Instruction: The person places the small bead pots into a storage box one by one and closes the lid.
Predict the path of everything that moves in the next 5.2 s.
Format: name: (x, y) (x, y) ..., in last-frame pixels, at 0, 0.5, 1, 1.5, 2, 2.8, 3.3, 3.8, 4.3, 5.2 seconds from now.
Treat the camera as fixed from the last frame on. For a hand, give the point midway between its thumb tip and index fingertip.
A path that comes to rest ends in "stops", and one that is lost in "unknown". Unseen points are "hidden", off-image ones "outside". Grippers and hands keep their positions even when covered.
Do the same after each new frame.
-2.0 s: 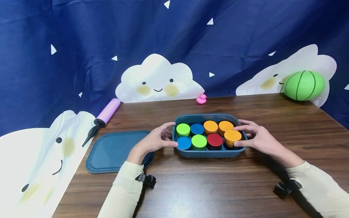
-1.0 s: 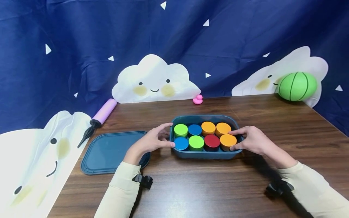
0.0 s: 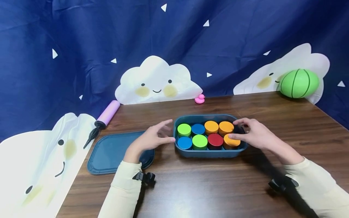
dark teal storage box lid: (120, 153) (120, 153) (120, 153) (120, 153) (119, 154) (121, 145) (149, 131) (190, 119) (211, 116) (213, 111)
left hand: (177, 129) (133, 118) (102, 123) (97, 129) (93, 132) (95, 122) (124, 109) (163, 98) (181, 95) (182, 92)
right hand: (234, 130) (201, 126) (163, 131) (161, 136) (160, 137) (165, 124) (198, 109) (239, 99) (259, 94) (256, 94)

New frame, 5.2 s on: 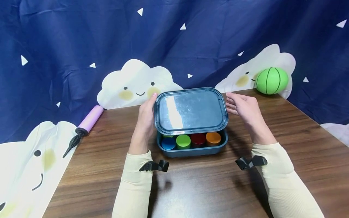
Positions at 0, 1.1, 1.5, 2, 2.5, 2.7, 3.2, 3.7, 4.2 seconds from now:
dark teal storage box lid: (191, 111) (192, 107) (191, 109) (191, 114) (190, 119) (190, 120) (192, 126) (192, 131) (191, 130)
left hand: (162, 94) (155, 93) (159, 93) (166, 101) (173, 111) (176, 114) (180, 125) unknown
right hand: (231, 93) (227, 95) (227, 100) (222, 103) (213, 109) (210, 114) (211, 123) (213, 129) (213, 129)

